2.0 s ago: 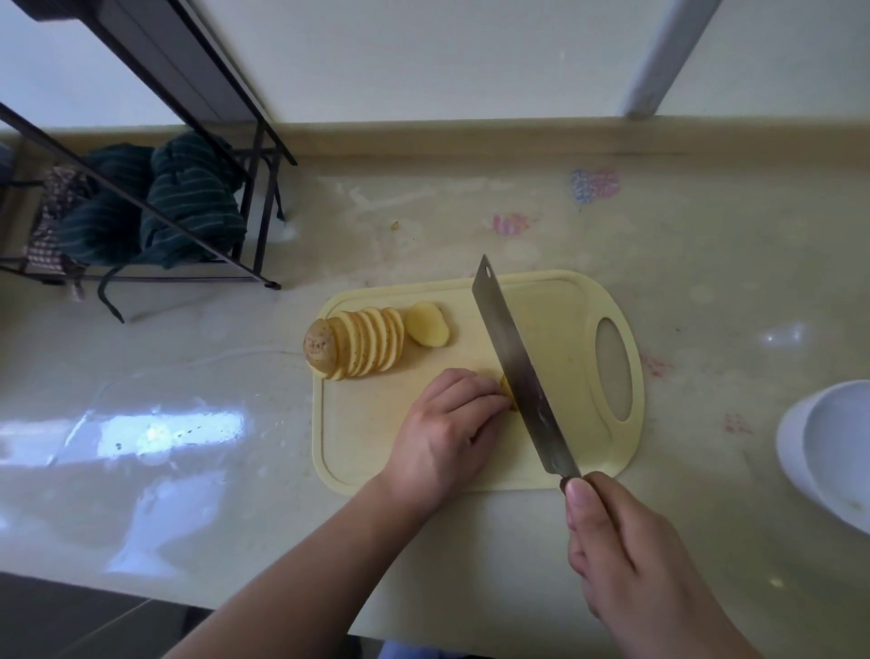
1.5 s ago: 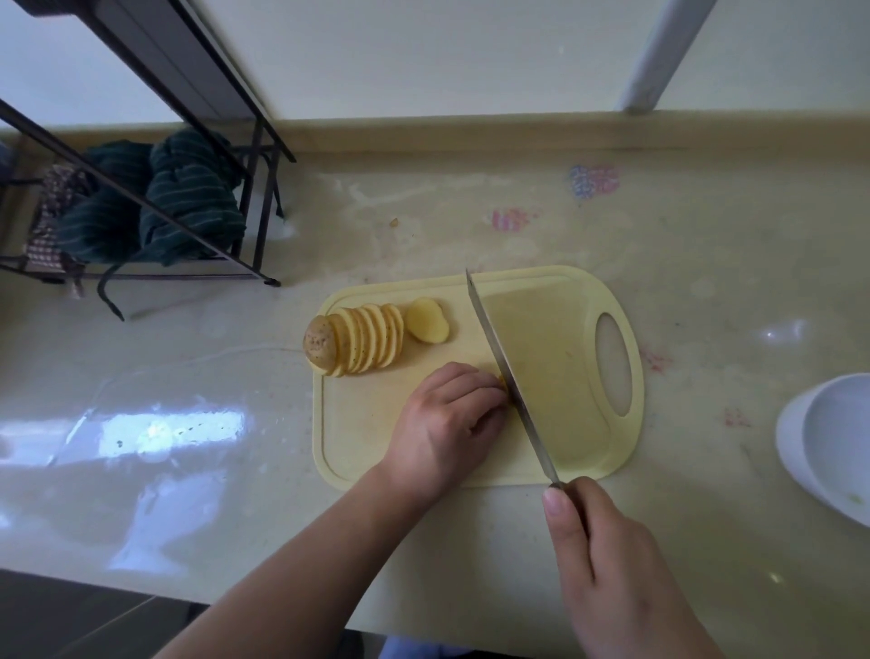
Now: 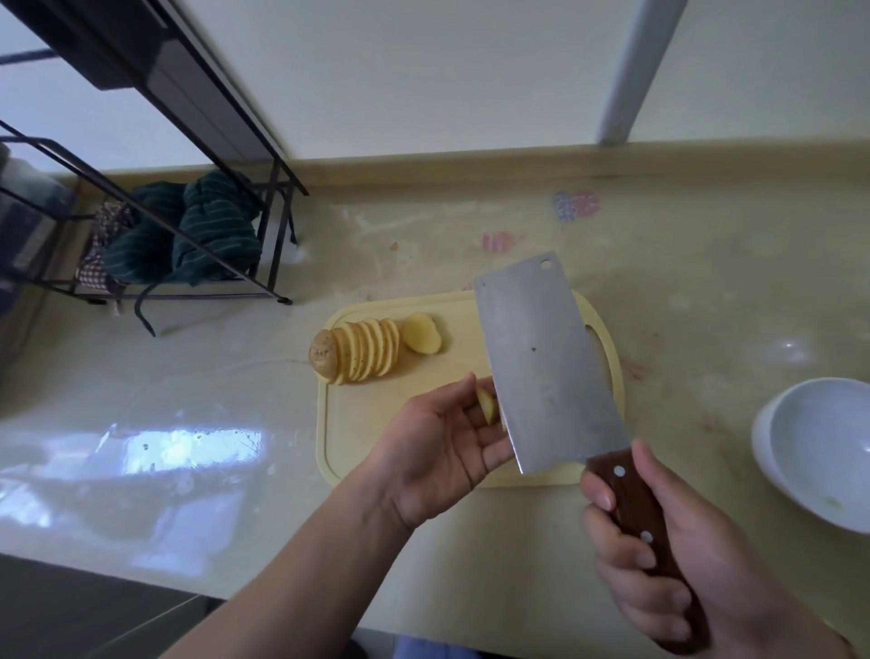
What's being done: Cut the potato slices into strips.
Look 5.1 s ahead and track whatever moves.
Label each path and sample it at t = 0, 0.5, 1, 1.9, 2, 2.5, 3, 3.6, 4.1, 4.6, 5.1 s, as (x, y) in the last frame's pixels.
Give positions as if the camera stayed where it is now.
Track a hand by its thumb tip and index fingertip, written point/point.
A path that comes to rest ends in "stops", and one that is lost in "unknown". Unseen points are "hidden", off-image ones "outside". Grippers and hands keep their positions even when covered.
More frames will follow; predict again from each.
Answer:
steel cleaver with wooden handle: (561, 385) (639, 389) (639, 407) (574, 404) (569, 403) (548, 369) (517, 338) stops
bunch of potato strips: (487, 404) (500, 420) (512, 434) (483, 407) (483, 408) (485, 404) (485, 404) (482, 405) stops
left hand: (480, 379)/(520, 383) (526, 402)/(557, 396) (504, 436)/(529, 401) (492, 423)/(475, 391) (492, 422)/(469, 398) (462, 399)/(459, 378) (466, 399)/(461, 392) (471, 413)/(465, 424) (471, 411)/(468, 410) (474, 419)/(464, 431) (476, 424)/(465, 435)
right hand: (623, 433)/(605, 498) (684, 442)/(647, 498) (721, 481)/(672, 542) (675, 476)/(630, 533) (658, 475)/(622, 527) (579, 466)/(613, 464) (519, 420)/(530, 408) (509, 413)/(517, 416) (499, 400)/(509, 401) (489, 403)/(490, 397) (495, 404)/(506, 413)

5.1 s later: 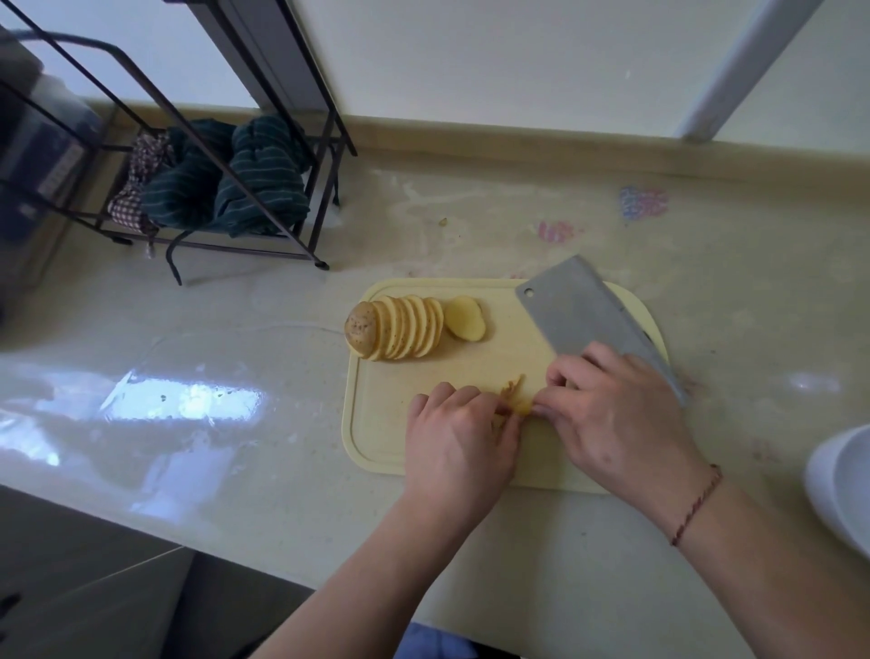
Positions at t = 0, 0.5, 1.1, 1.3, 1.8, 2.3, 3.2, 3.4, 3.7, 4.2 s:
left hand: (515, 420)/(499, 429) (515, 425)/(506, 423) (505, 429)/(499, 416) (506, 424)/(502, 420) (512, 429)/(505, 425) (524, 421)/(513, 420) (511, 426)/(507, 396) (511, 424)/(501, 397) (515, 421)/(499, 404) (519, 424)/(499, 406)
right hand: (540, 402)/(547, 412) (535, 423)/(536, 410) (531, 433)/(529, 417) (532, 430)/(528, 407) (534, 428)/(536, 412) (547, 409)/(553, 414) (536, 417)/(524, 408) (525, 419)/(508, 416) (532, 390)/(514, 382) (531, 402)/(519, 407)

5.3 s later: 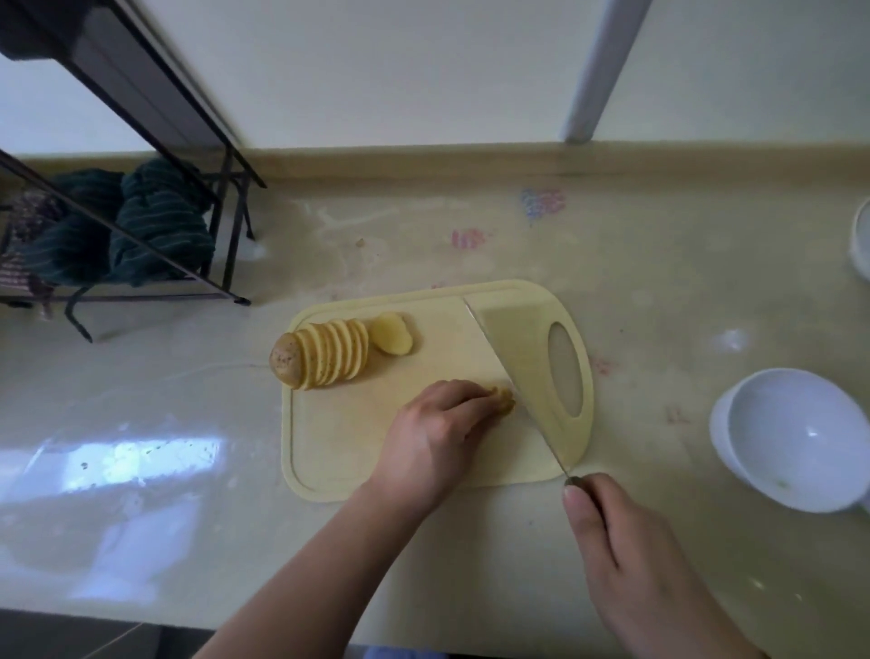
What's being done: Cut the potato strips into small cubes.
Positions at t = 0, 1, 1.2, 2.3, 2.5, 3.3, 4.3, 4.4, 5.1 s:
steel cleaver with wooden handle: (519, 398) (493, 413) (492, 405) (483, 413) (471, 384) (467, 418) (501, 313) (504, 299) (494, 371)
bunch of potato strips: (502, 398) (486, 401) (486, 399) (487, 389) (487, 390) (485, 386) hidden hidden (499, 336)
left hand: (492, 406)/(496, 398) (471, 407)/(479, 404) (476, 406)/(482, 401) (467, 410)/(471, 406) (467, 409)/(471, 405) (457, 413)/(459, 410) (480, 360)/(489, 354) (484, 345)/(493, 339) (499, 384)/(480, 376)
right hand: (571, 495)/(572, 524) (556, 526)/(553, 536) (551, 497)/(553, 534) (544, 514)/(549, 544) (521, 471)/(532, 511) (544, 535)/(528, 537) (556, 376)/(553, 426) (556, 359)/(554, 410) (539, 442)/(562, 443)

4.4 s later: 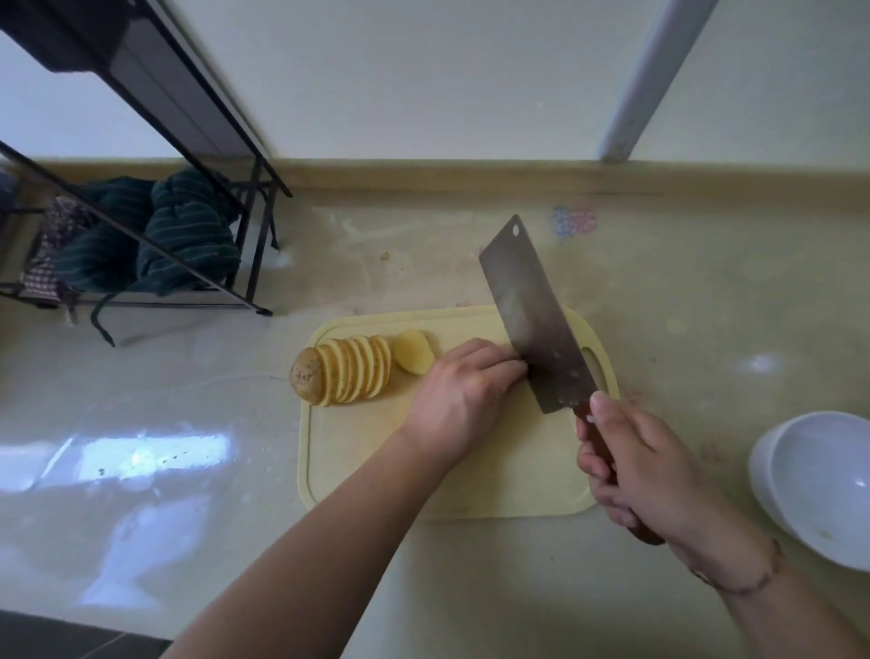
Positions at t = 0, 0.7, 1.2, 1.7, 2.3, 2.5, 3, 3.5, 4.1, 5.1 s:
steel cleaver with wooden handle: (544, 334) (524, 407) (529, 413) (534, 389) (564, 359) (564, 359) (578, 359) (513, 424) (510, 448) (511, 430)
single potato slice: (413, 352) hidden hidden (425, 356) (442, 374) (448, 381) (464, 400) (481, 422) hidden (479, 416)
left hand: (509, 369)/(518, 362) (527, 414)/(505, 402) (527, 382)/(509, 351) (440, 364)/(433, 318) (532, 356)/(506, 344) (536, 350)/(506, 338) (482, 384)/(472, 350) (492, 443)/(473, 394) (482, 436)/(483, 429) (482, 436)/(478, 432)
right hand: (590, 393)/(583, 443) (568, 480)/(591, 479) (575, 485)/(594, 488) (606, 507)/(572, 513) (615, 461)/(589, 476) (611, 454)/(591, 474) (650, 490)/(607, 501) (579, 525)/(565, 538) (572, 552)/(572, 562) (573, 537)/(577, 561)

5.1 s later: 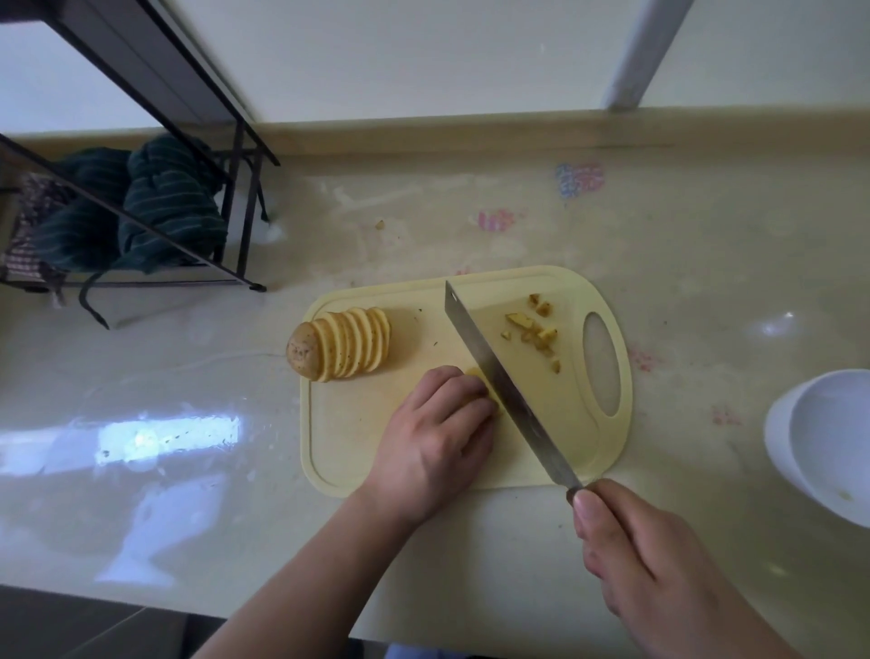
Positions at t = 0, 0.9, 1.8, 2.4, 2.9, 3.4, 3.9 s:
steel cleaver with wooden handle: (515, 399) (508, 385) (486, 395) (487, 411) (472, 391) (481, 409) (475, 415)
single potato slice: (483, 387) (479, 384) (472, 388) (472, 397) (471, 400) (469, 403) (477, 403)
left hand: (487, 408)/(482, 403) (483, 410)/(481, 406) (480, 409)/(480, 406) (467, 409)/(467, 406) (470, 409)/(471, 405) (462, 415)/(462, 412) (463, 413)/(464, 408)
right hand: (582, 506)/(586, 529) (572, 476)/(575, 513) (548, 486)/(559, 523) (565, 528)/(553, 529) (530, 474)/(546, 518) (550, 521)/(550, 539) (536, 507)/(549, 542)

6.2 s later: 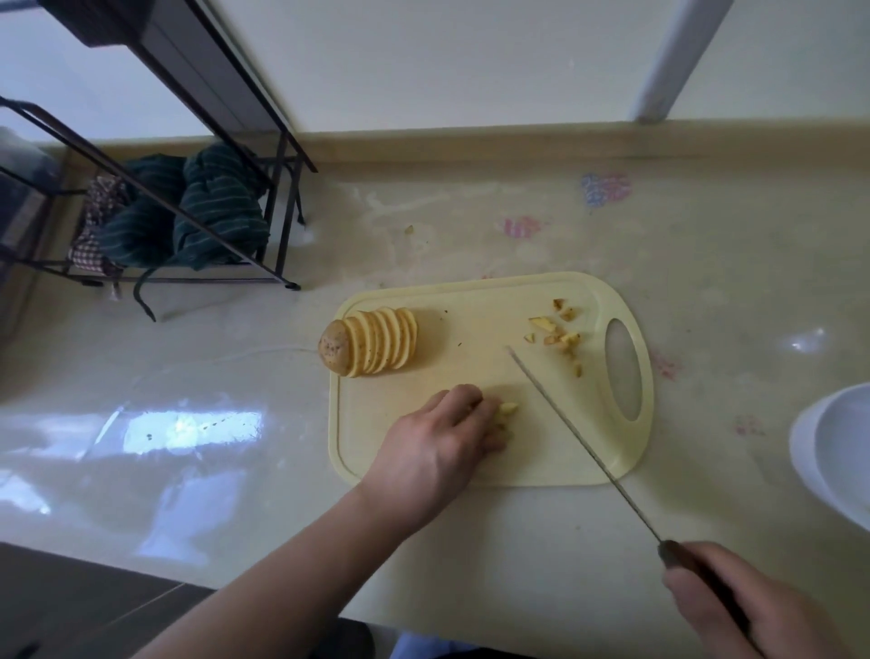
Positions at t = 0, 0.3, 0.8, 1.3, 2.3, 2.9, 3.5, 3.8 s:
steel cleaver with wooden handle: (589, 451) (572, 409) (575, 413) (577, 408) (529, 430) (531, 420) (539, 433) (539, 440)
left hand: (498, 428)/(489, 400) (524, 430)/(501, 380) (489, 399)/(493, 392) (486, 390)/(489, 388) (502, 424)/(499, 399) (503, 422)/(496, 393) (502, 419)/(500, 417) (505, 414)/(503, 410)
right hand: (672, 595)/(660, 566) (648, 521)/(617, 512) (659, 521)/(623, 514) (662, 517)/(627, 512) (584, 559)/(572, 548) (584, 537)/(576, 537) (608, 568)/(591, 545) (606, 580)/(593, 567)

